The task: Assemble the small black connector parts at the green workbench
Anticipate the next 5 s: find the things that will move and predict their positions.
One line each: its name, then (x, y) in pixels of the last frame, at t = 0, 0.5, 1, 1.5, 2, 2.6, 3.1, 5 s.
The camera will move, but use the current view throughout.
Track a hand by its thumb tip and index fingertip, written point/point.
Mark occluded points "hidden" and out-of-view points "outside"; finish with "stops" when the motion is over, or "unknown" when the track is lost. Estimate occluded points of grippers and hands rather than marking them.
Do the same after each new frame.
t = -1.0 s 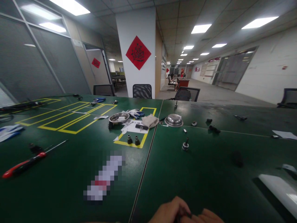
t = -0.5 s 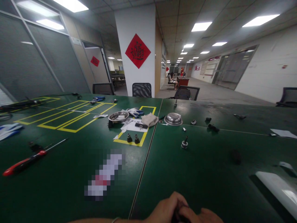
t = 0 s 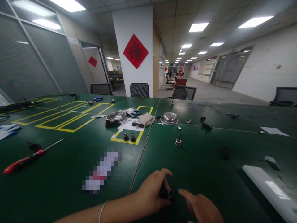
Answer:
small black connector: (168, 194) (145, 142) (138, 135) stops
small black connector: (126, 137) (126, 137) (127, 137) (128, 137) hidden hidden hidden (165, 184)
left hand: (166, 207)/(172, 177) (148, 137)/(148, 132) (137, 131)/(136, 125) (130, 137)/(130, 134) (135, 147)/(135, 144) (139, 150)/(138, 147) (139, 150)/(138, 146) (167, 197)/(171, 183)
right hand: outside/(180, 195) outside/(183, 201) outside/(182, 200) (191, 215)/(178, 211) (188, 214)/(176, 215) (189, 209)/(178, 208) (188, 210)/(177, 211) (183, 197)/(180, 189)

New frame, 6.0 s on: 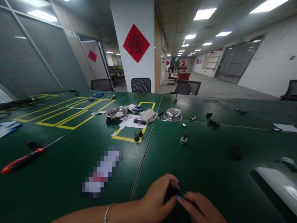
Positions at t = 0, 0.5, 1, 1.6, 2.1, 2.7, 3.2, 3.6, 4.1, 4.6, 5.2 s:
small black connector: (172, 193) (174, 187) (169, 193) (172, 192) (174, 185) (171, 178) (173, 183) (172, 181) (177, 181) (176, 190) (177, 198)
left hand: (173, 201)/(179, 186) (174, 196)/(176, 186) (173, 201)/(178, 189) (176, 196)/(180, 188) (181, 191)/(180, 181) (178, 182)/(177, 174) unknown

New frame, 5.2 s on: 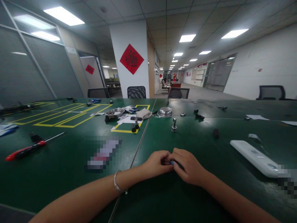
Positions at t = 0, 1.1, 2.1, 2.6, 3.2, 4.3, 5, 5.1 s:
left hand: (172, 169)/(170, 165) (173, 166)/(172, 165) (174, 168)/(177, 164) stops
right hand: (173, 165)/(170, 165) (174, 163)/(170, 162) (174, 162)/(169, 156) (172, 163)/(170, 157) (172, 165)/(170, 160) (171, 162)/(168, 156) stops

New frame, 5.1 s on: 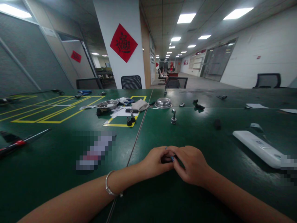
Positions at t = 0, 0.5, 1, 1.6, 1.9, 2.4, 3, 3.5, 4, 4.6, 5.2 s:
small black connector: (167, 159) (167, 159) (166, 158) (166, 156) (144, 141) (122, 126) (119, 121) stops
small black connector: (129, 123) (129, 123) (129, 123) (129, 123) (129, 123) (129, 123) (129, 123) (130, 122) (140, 123) hidden hidden
left hand: (175, 166)/(177, 160) (173, 165)/(176, 162) (174, 166)/(177, 160) (171, 164)/(170, 158) (145, 147)/(144, 141) (125, 124)/(119, 126) (124, 119)/(120, 114) (132, 121)/(130, 119) (143, 124)/(142, 122) (164, 148)/(168, 147) (165, 159)/(170, 154)
right hand: (174, 160)/(168, 154) (174, 161)/(167, 153) (173, 160)/(167, 153) (178, 159)/(169, 143) (175, 162)/(166, 149) (171, 167)/(164, 158) (174, 167)/(163, 159) (172, 169)/(164, 164) (169, 171)/(166, 170) (170, 159)/(163, 151) (170, 159)/(166, 158)

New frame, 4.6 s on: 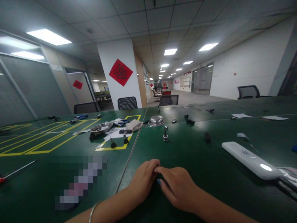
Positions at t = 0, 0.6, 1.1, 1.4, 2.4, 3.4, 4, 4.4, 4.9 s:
small black connector: hidden hidden (156, 180) (154, 180) (153, 182) (152, 182) stops
left hand: (156, 170)/(160, 168) (157, 183)/(162, 177) (159, 185)/(164, 177) (159, 186)/(160, 163) (163, 190)/(160, 168) (166, 196)/(164, 176) (165, 198)/(162, 179) (165, 200)/(161, 180) (165, 199)/(161, 182)
right hand: (160, 182)/(154, 173) (161, 183)/(157, 182) (164, 180)/(159, 180) (164, 182)/(159, 181) (162, 183)/(158, 184) (161, 185)/(156, 185) (162, 189)/(155, 188) (163, 193)/(154, 188) (161, 188)/(157, 187)

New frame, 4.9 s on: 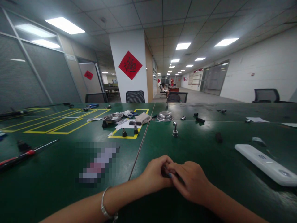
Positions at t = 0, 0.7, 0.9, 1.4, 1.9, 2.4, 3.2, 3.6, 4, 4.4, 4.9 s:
right hand: (174, 176)/(170, 174) (175, 176)/(169, 174) (176, 179)/(169, 174) (175, 177)/(169, 175) (175, 177)/(169, 176) (176, 177)/(169, 176) (175, 180)/(170, 176) (175, 177)/(170, 175) (174, 180)/(170, 176) (175, 175)/(170, 175) (176, 179)/(168, 168)

